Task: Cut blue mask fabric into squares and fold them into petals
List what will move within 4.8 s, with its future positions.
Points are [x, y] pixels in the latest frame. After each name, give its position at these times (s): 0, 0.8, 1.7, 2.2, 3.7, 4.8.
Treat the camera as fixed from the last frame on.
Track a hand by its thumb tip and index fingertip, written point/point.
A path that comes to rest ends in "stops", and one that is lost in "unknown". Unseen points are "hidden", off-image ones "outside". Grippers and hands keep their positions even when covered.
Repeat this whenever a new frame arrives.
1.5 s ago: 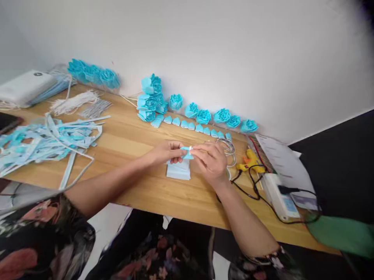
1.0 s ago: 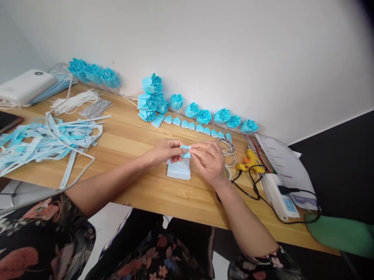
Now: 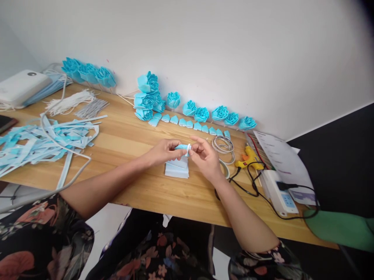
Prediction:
right hand: [189, 151]/[190, 138] [189, 150]/[189, 136] [210, 139]/[209, 129] [209, 139]/[207, 141] [194, 147]/[193, 151] [195, 147]/[194, 137]

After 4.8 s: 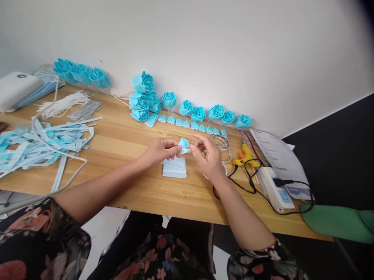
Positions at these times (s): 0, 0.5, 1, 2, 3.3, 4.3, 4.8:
folded blue fabric petal: [184, 145] [185, 152] [184, 155] [183, 145] [182, 146] [181, 154] [185, 160]
thin roll of white tape: [221, 142] [221, 142] [221, 142] [221, 142] [221, 142] [220, 141] [211, 135]
left hand: [183, 148]/[180, 154] [184, 150]/[179, 157] [184, 153]/[179, 159] [181, 143]/[176, 150] [185, 150]/[179, 153] [181, 153]/[176, 157] [175, 138]/[181, 134]
right hand: [192, 146]/[191, 137] [192, 150]/[189, 150] [190, 153]/[187, 155] [198, 142]/[191, 138] [185, 152]/[187, 156] [216, 143]/[214, 142] [214, 140]/[210, 142]

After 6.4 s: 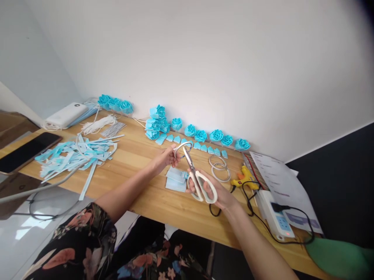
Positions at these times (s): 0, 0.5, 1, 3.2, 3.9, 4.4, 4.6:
thin roll of white tape: [183, 149] [185, 152] [189, 154] [191, 153] [193, 152] [192, 154] [192, 156]
left hand: [176, 143]/[179, 158] [178, 146]/[182, 160] [183, 152]/[185, 165] [185, 159]/[188, 167] [185, 159]/[189, 162] [185, 158]/[185, 165] [186, 159]/[185, 164]
right hand: [206, 183]/[189, 171] [200, 174]/[185, 173] [200, 168]/[186, 169] unknown

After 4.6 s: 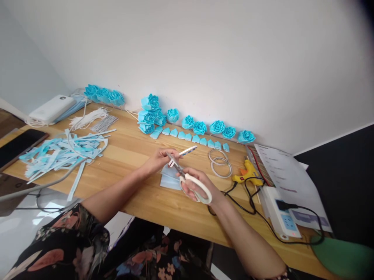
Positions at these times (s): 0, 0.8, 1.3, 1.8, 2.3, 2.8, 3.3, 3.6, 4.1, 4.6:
white-handled scissors: [187, 178] [191, 175] [192, 173] [195, 172] [195, 173] [216, 160] [348, 265] outside outside outside
thin roll of white tape: [186, 152] [181, 145] [186, 149] [186, 148] [186, 149] [189, 152] [223, 163] [227, 163] [234, 175] [232, 171]
left hand: [180, 155]/[180, 161] [170, 143]/[175, 155] [176, 152]/[179, 161] [177, 153]/[179, 161] [177, 152]/[173, 164] [183, 158]/[182, 162] [218, 169]/[213, 167] [220, 165]/[216, 165] [223, 176]/[223, 173] [222, 176]/[219, 173]
right hand: [184, 182]/[178, 176] [196, 175]/[182, 172] [197, 173]/[184, 172] [199, 169]/[184, 170] [198, 171]/[185, 170] [217, 166]/[206, 154] [347, 255]/[298, 212] outside/[320, 258] outside/[321, 258] outside/[302, 242]

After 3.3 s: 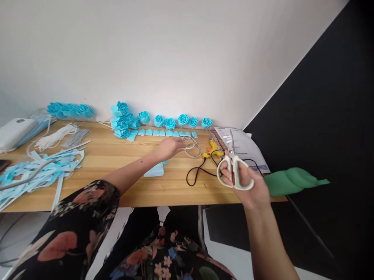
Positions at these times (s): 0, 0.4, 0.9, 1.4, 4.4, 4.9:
folded blue fabric petal: [164, 163] hidden hidden hidden [156, 146] [159, 148]
white-handled scissors: [234, 162] [248, 184] [250, 185] [243, 182] [178, 164] [178, 164]
thin roll of white tape: [186, 142] [192, 143] [197, 150] [196, 148] [189, 144] [189, 144]
left hand: [187, 149]/[185, 150] [191, 148]/[189, 150] [193, 155]/[194, 154] [194, 155]/[191, 155] [153, 145]/[153, 142] [156, 147]/[157, 141]
right hand: [247, 166]/[229, 155] [265, 192]/[244, 177] [266, 193]/[247, 178] [257, 186]/[239, 175] unknown

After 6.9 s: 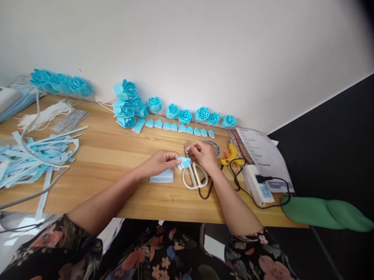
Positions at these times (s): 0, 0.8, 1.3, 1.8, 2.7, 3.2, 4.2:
folded blue fabric petal: [183, 163] [181, 158] [181, 160] [181, 161] [180, 162] [177, 158] [176, 153]
left hand: [183, 162]/[180, 167] [183, 156]/[179, 164] [182, 157]/[178, 166] [183, 158]/[178, 167] [183, 157]/[177, 168] [181, 152]/[176, 164] [179, 151]/[175, 158]
right hand: [191, 147]/[190, 149] [197, 148]/[194, 146] [192, 155]/[187, 153] [192, 155]/[187, 152] [189, 158]/[185, 156] [185, 160]/[181, 157] [190, 150]/[187, 150]

